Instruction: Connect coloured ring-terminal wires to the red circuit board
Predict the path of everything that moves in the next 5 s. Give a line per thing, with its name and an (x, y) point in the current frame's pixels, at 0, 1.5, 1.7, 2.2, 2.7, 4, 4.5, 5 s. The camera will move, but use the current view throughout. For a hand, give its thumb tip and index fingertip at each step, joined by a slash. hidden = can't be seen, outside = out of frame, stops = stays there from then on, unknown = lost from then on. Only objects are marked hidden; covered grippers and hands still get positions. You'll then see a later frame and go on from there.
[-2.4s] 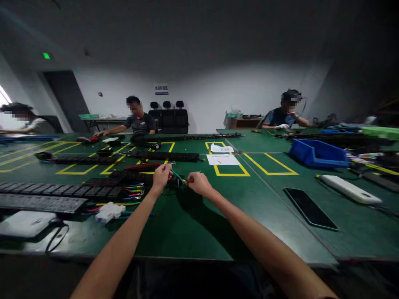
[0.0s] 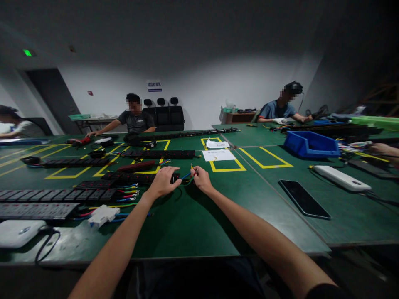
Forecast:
left hand: (181, 180)/(180, 170) (190, 182)/(189, 184) (188, 180)/(188, 183) (189, 179)/(188, 183) (188, 179)/(187, 176) (185, 178)/(185, 178) (183, 177)/(182, 171) (184, 178)/(184, 176)
right hand: (192, 170)/(190, 173) (193, 165)/(191, 174) (195, 164)/(189, 173) (196, 165)/(188, 172) (190, 169)/(186, 173) (194, 174)/(189, 163) (186, 173)/(186, 162) (186, 172)/(185, 162)

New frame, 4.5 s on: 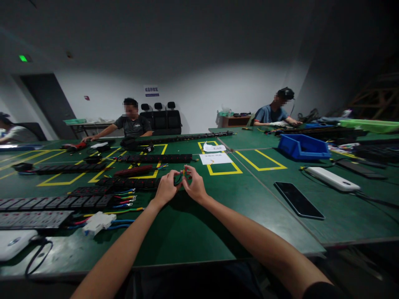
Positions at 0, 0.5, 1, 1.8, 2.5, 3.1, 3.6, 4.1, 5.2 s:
right hand: (184, 178)/(184, 166) (184, 176)/(182, 166) (184, 177)/(182, 165) (184, 177)/(180, 173) stops

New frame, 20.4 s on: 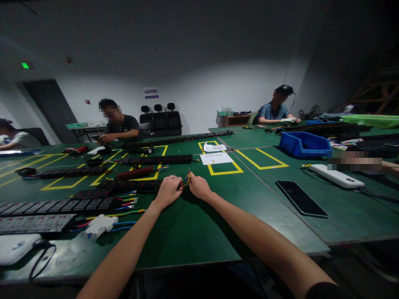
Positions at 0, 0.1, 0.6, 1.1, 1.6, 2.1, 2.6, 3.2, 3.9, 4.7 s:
right hand: (191, 181)/(189, 173) (191, 180)/(189, 173) (190, 180)/(189, 174) (188, 179)/(188, 175) (187, 178)/(185, 178) (184, 183)/(183, 180) (186, 181)/(187, 182) (185, 180)/(186, 181) (185, 182)/(186, 186) (192, 174)/(195, 177)

